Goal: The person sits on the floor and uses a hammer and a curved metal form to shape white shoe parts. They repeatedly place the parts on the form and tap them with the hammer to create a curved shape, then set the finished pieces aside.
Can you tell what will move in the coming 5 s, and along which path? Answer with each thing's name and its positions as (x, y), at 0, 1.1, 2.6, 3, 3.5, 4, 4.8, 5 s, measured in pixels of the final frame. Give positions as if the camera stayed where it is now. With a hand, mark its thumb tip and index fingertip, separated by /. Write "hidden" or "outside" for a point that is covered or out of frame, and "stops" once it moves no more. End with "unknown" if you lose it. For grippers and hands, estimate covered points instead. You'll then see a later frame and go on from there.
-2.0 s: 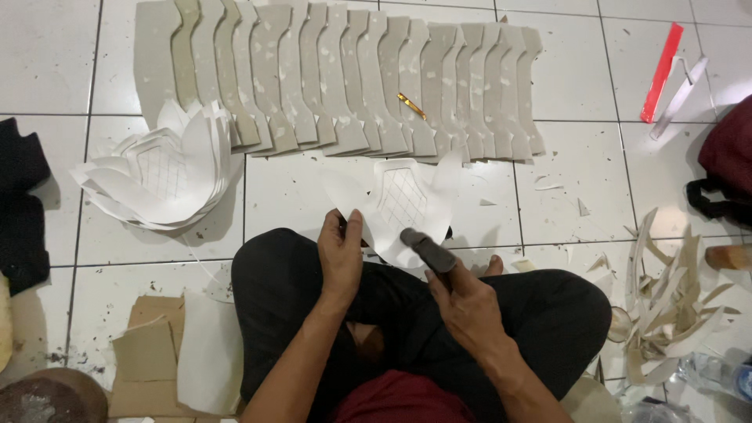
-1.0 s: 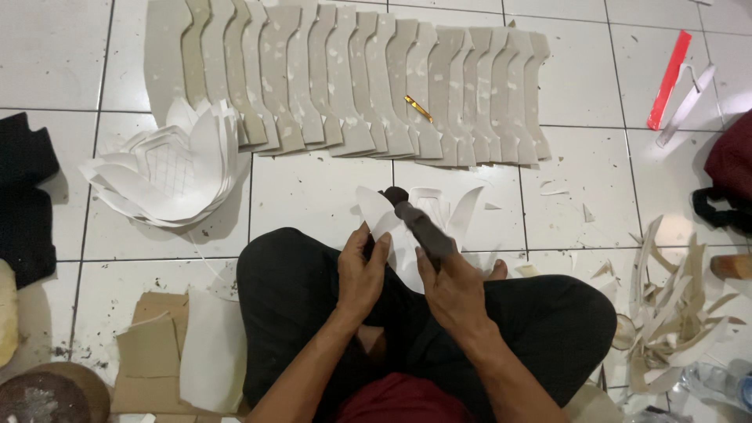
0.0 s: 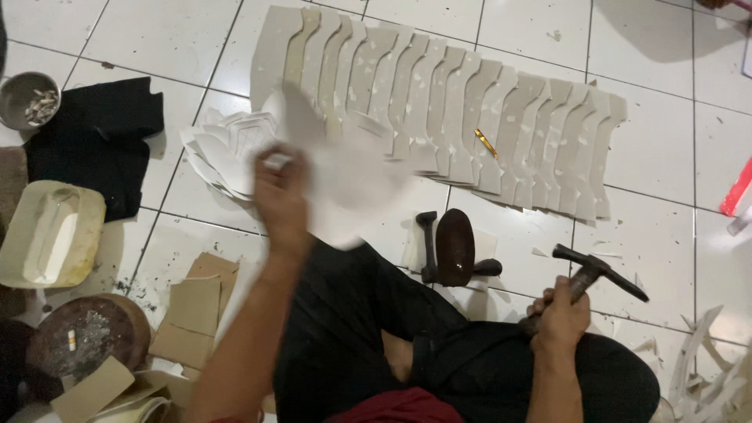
cobbler's hammer: (584, 277) (532, 267) (528, 262) stops
white stitched shoe upper: (341, 176) (263, 156) stops
long white shoe part with beige backing: (606, 157) (606, 157) (631, 139) (642, 138) (639, 163) (644, 166) (625, 181) (626, 182)
left hand: (303, 158)/(283, 148) (379, 238)/(365, 244) (384, 235)/(375, 231) (382, 232)/(374, 229) stops
right hand: (560, 276)/(560, 286) (536, 259)/(521, 264) (616, 188)/(628, 195) (636, 180)/(647, 181) (641, 200)/(643, 201) (628, 201)/(643, 202) (574, 212)/(597, 219) (573, 219)/(595, 224)

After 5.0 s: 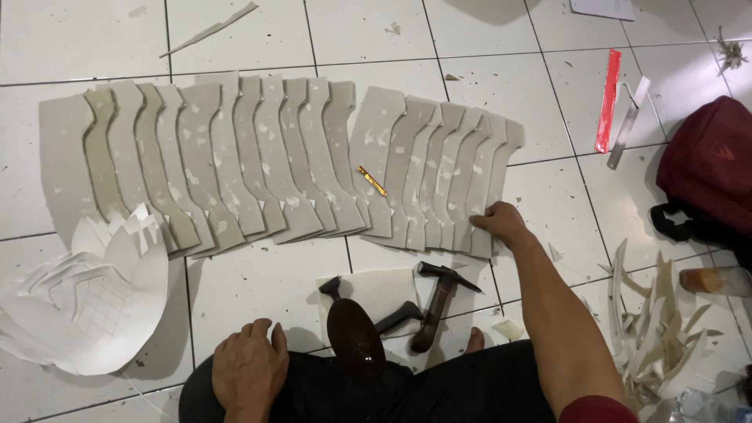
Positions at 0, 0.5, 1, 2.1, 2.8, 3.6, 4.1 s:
long white shoe part with beige backing: (499, 184) (503, 176) (502, 169) (522, 238) (272, 409) outside outside
left hand: (277, 330)/(270, 334) (278, 330)/(271, 335) (277, 330)/(271, 335) (265, 334)/(262, 326) (308, 395)/(294, 348) outside outside
right hand: (472, 220)/(492, 221) (482, 203)/(494, 188) (490, 209)/(492, 200) (539, 227)/(554, 207) outside (402, 360)/(401, 322) (399, 361)/(400, 330)

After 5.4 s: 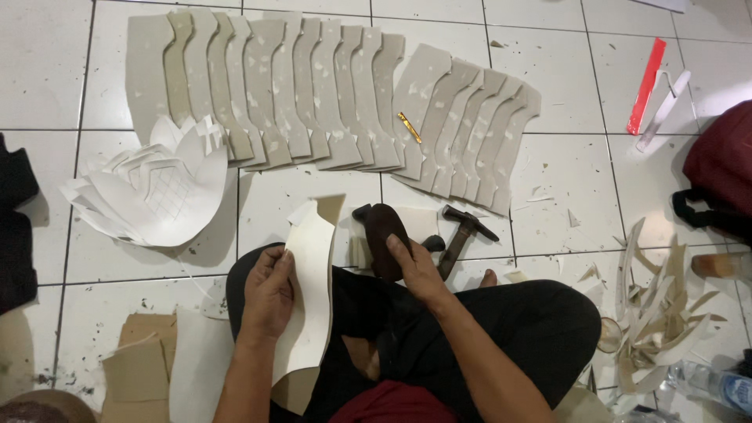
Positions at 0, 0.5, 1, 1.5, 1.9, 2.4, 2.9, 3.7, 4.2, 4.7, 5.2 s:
cobbler's hammer: (459, 239) (458, 245) (472, 235) (444, 260) (427, 252) (430, 247) (430, 249) (418, 248) (418, 256) (439, 242) (433, 237)
long white shoe part with beige backing: (307, 300) (362, 290) (356, 294) (334, 297) (334, 297) (334, 295) (332, 296) (330, 294) (330, 293) (340, 289) (357, 277)
dark curved metal shoe form: (388, 241) (382, 222) stops
left hand: (288, 255)/(289, 255) (348, 264)/(351, 253) (389, 250)/(380, 244) (387, 252)/(385, 241) (393, 247)/(391, 241) (390, 247)/(389, 236) (393, 247)/(391, 243) (394, 246)/(390, 245) (393, 249)/(385, 254) (397, 238)/(396, 242) (394, 244)/(390, 244)
right hand: (387, 238)/(379, 251) (458, 221)/(463, 224) (462, 231)/(468, 236) (436, 269)/(444, 241) (414, 267)/(425, 234) (419, 262)/(433, 227) (419, 261)/(430, 224) (417, 265)/(421, 223) (412, 272)/(421, 232) (423, 257)/(436, 229) (424, 250)/(435, 216)

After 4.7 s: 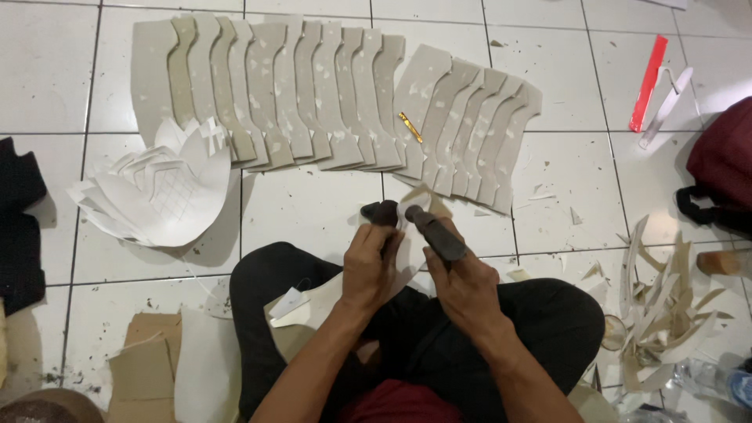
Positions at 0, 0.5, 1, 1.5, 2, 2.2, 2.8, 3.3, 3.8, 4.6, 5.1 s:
cobbler's hammer: (437, 236) (432, 231) (420, 235) (419, 246) (427, 228) (411, 242) (413, 242) (419, 231) (424, 240) stops
long white shoe part with beige backing: (341, 286) (358, 274) (362, 271) (369, 271) (388, 265) (393, 266) (393, 265) (399, 257) (400, 257) (403, 253) (404, 248)
left hand: (397, 235)/(396, 238) (394, 240)/(390, 241) (392, 243)/(390, 241) (395, 243)/(384, 252) (395, 240)/(391, 234) (392, 239)/(386, 242) (392, 245)/(382, 251) (396, 234)/(392, 233) (396, 241)/(389, 241) stops
right hand: (423, 253)/(435, 225) (424, 246)/(435, 213) (414, 258)/(421, 215) (409, 264)/(418, 220) (420, 249)/(430, 208) (413, 260)/(419, 220) (410, 265)/(413, 228) (415, 252)/(420, 215) (414, 253)/(420, 217) (413, 257)/(423, 225) (420, 245)/(435, 218)

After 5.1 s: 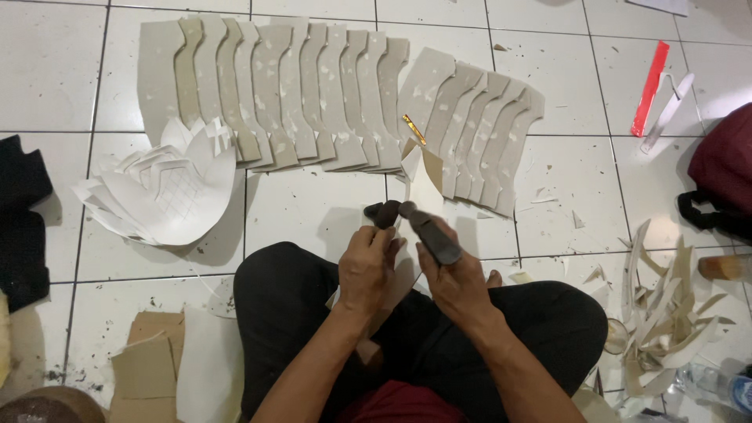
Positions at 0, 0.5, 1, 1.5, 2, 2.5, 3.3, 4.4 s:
cobbler's hammer: (432, 235) (422, 232) (417, 246) (429, 228) (414, 238) (420, 232) (420, 228) (425, 245)
right hand: (425, 244)/(440, 217) (416, 250)/(423, 220) (411, 262)/(417, 237) (422, 255)/(427, 247) (412, 256)/(426, 253) (415, 251)/(430, 257) (418, 242)/(428, 248) (414, 256)/(426, 261)

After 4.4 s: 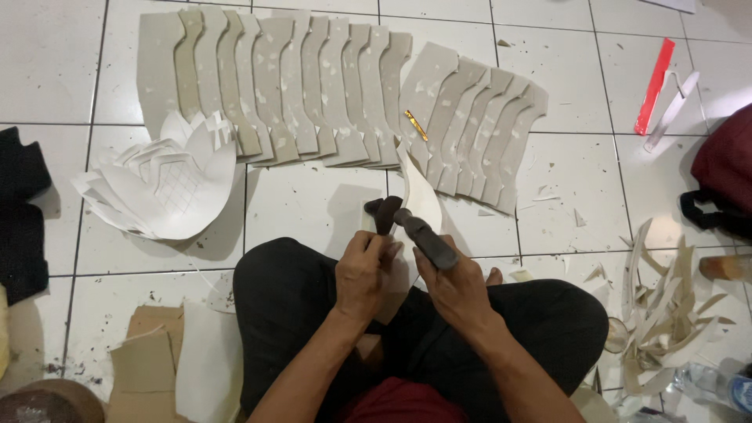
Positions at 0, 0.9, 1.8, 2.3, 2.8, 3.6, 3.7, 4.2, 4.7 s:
long white shoe part with beige backing: (411, 231) (413, 228) (413, 224) (413, 224) (416, 220) (418, 210) stops
left hand: (397, 243)/(386, 248) (399, 235)/(390, 240) (397, 237)/(392, 244) (398, 242)/(391, 244) (397, 250)/(389, 249) (403, 231)/(397, 229) (404, 240)/(396, 232) (404, 240)/(390, 249) (399, 247)/(391, 246)
right hand: (415, 252)/(427, 257) (415, 247)/(429, 254) (417, 252)/(433, 256) (422, 245)/(437, 255) (419, 251)/(431, 258) (422, 245)/(433, 248) (421, 244)/(433, 249) (419, 252)/(429, 255) (427, 262)/(429, 264)

